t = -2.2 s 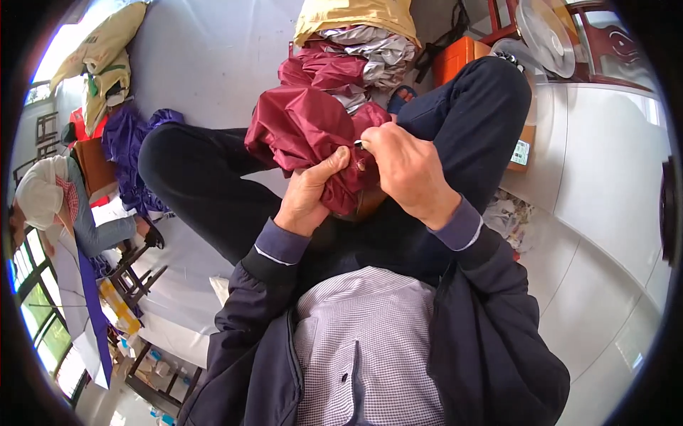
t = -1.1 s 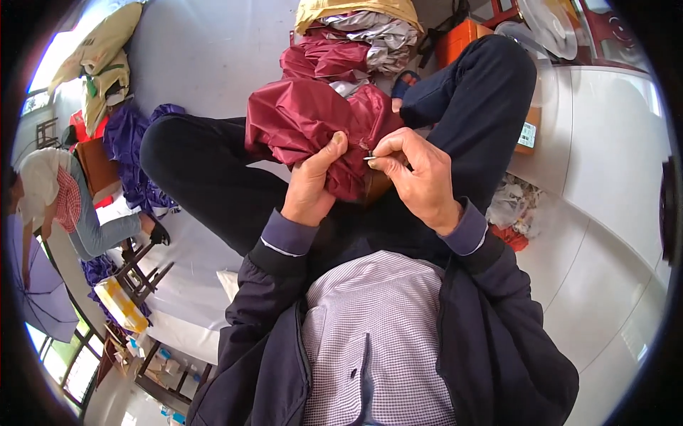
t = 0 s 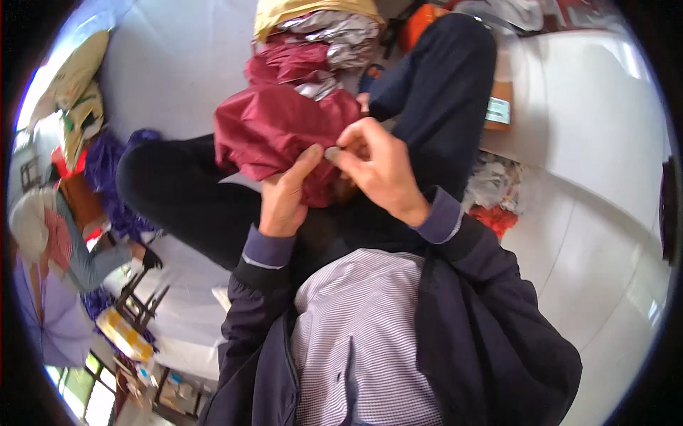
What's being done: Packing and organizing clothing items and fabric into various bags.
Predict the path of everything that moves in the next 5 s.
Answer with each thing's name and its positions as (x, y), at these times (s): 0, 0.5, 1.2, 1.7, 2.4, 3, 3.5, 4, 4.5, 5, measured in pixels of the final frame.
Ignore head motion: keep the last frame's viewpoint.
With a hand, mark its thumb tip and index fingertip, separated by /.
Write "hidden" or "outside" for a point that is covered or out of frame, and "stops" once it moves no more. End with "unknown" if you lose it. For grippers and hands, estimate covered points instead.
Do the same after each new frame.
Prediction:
maroon folding umbrella with silver lining: (283, 133) (294, 132) (294, 132) (297, 128) (295, 123) (343, 115) (347, 118) (345, 117) (325, 121) (329, 123)
left hand: (316, 150)/(312, 136) (313, 156)/(304, 136) (314, 156)/(301, 134) (315, 155)/(308, 137) (310, 153)/(305, 136) (292, 191)/(309, 171) (298, 168)/(306, 136) (303, 157)/(302, 137) (313, 168)/(309, 143) (322, 168)/(311, 147)
right hand: (335, 150)/(347, 147) (499, 118)/(503, 101) (468, 128)/(474, 107) (482, 123)/(487, 105) (501, 111)/(506, 93) (303, 146)/(295, 143) (308, 156)/(317, 149) (319, 151)/(326, 142) (323, 161)/(333, 158) (328, 172)/(337, 168)

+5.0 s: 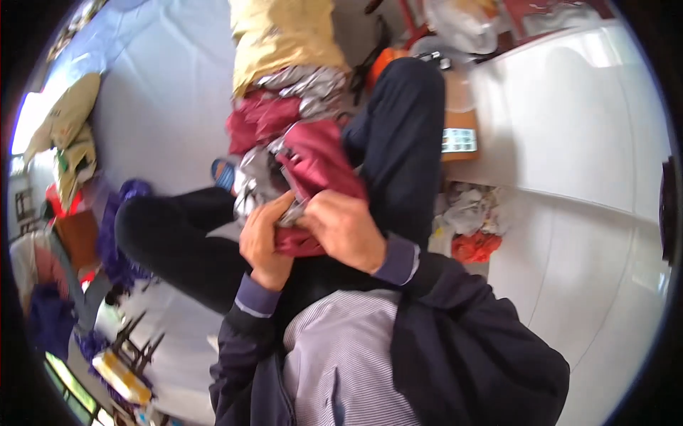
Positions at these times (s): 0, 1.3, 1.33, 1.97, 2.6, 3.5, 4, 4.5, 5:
maroon folding umbrella with silver lining: (301, 176) (315, 175) (313, 174) (317, 171) (316, 174) (315, 180) stops
left hand: (298, 217)/(287, 199) (289, 214)/(290, 195) (289, 215)/(289, 195) (298, 213)/(299, 195) (304, 216)/(304, 198) (292, 225)/(300, 200) stops
right hand: (303, 221)/(311, 216) (467, 149)/(475, 125) (471, 145)/(479, 123) (445, 19)/(443, 12) (450, 16)/(448, 13) (487, 27)/(490, 33) (453, 171)/(458, 146) (450, 172)/(450, 145) (453, 170)/(460, 144)

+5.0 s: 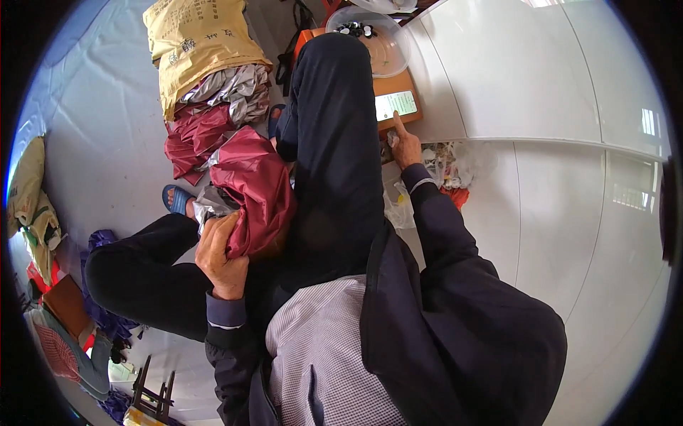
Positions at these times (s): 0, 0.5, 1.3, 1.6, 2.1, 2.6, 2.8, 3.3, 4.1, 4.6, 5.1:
maroon folding umbrella with silver lining: (249, 192) (249, 192) (249, 191) (240, 197) (221, 218) (224, 217) (226, 217) (219, 222) (225, 220) stops
small translucent plastic disc: hidden hidden (411, 122) (328, 109) (226, 203) (247, 224) (246, 222) (209, 236) (241, 232) (241, 239) hidden
left hand: (236, 239)/(235, 215) (236, 242)/(236, 215) (239, 242)/(238, 214) (253, 238)/(246, 219) (251, 241)/(236, 231) (262, 250)/(248, 234) (262, 251)/(248, 232) (265, 257)/(264, 242) (257, 255)/(241, 239) (260, 246)/(232, 231) (260, 253)/(240, 241)
right hand: (397, 136)/(397, 109) (386, 139)/(396, 108) (416, 114)/(414, 110) (345, 93)/(343, 94) (226, 196)/(231, 190) (249, 213)/(249, 210) (251, 211)/(252, 210) (213, 214)/(215, 208) (245, 224)/(244, 225) (253, 234)/(249, 231) (260, 239)/(261, 229)

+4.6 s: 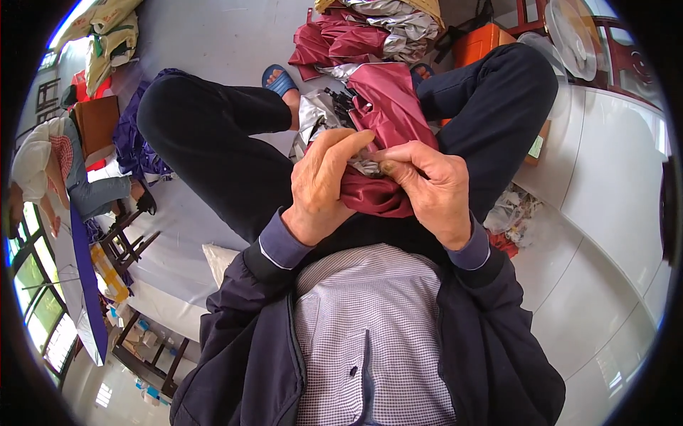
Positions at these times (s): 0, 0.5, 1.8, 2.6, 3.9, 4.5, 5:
maroon folding umbrella with silver lining: (368, 126) (369, 127) (366, 162) (351, 124) (368, 126) (373, 126) (364, 126)
left hand: (376, 175)/(370, 142) (373, 182)/(370, 158) (403, 245)/(431, 231) (330, 182)/(353, 163) (327, 195)/(334, 184) (337, 189)/(343, 179) (329, 186)/(349, 172)
right hand: (386, 160)/(380, 154) (388, 169)/(394, 160) (319, 111)/(320, 106) (342, 38)/(349, 22) (422, 33)/(401, 41) (416, 43)/(396, 51) (403, 43)/(390, 52)

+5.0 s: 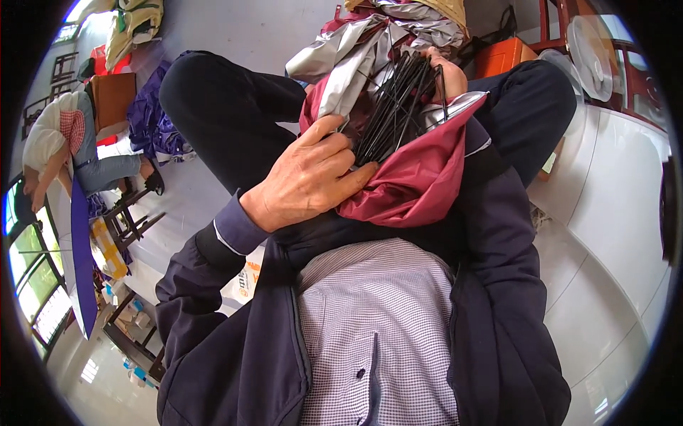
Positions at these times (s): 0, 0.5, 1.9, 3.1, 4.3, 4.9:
maroon folding umbrella with silver lining: (386, 122) (380, 123) (385, 130) (350, 57) (361, 57) (353, 60)
left hand: (350, 176)/(371, 163) (344, 169)/(368, 157) (360, 180)/(362, 155) (367, 77)/(359, 59) (365, 104)/(350, 79) (363, 107)/(348, 91)
right hand: (429, 47)/(415, 55) (412, 38)/(404, 42) (378, 45)/(378, 47) (402, 76)/(382, 55) (362, 87)/(388, 101) (379, 108)/(390, 110)

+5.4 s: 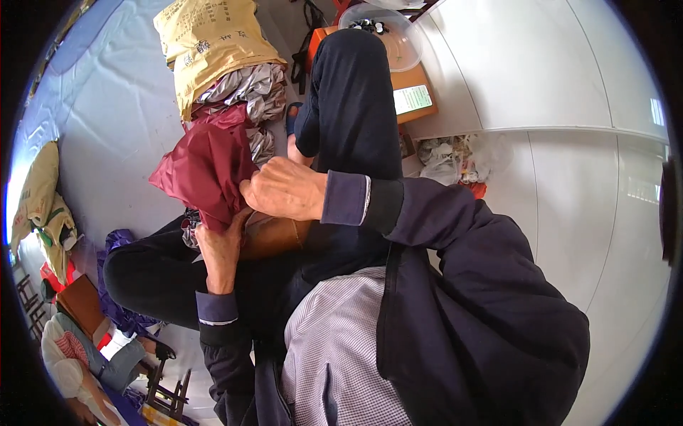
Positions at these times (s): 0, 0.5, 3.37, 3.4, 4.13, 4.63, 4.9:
maroon folding umbrella with silver lining: (206, 173) (206, 174) (220, 167) (219, 167) (226, 178) (193, 165) (118, 204)
left hand: (243, 208)/(228, 208) (243, 211)/(230, 213) (252, 206)/(245, 197) (253, 207)/(244, 194) (176, 206)/(186, 195) (223, 193)/(174, 172) (116, 221)/(85, 206)
right hand: (255, 197)/(263, 189) (250, 196)/(264, 189) (276, 177)/(278, 194) (275, 176)/(277, 193) (279, 139)/(280, 127) (252, 120)/(247, 109) (179, 80)/(164, 60)

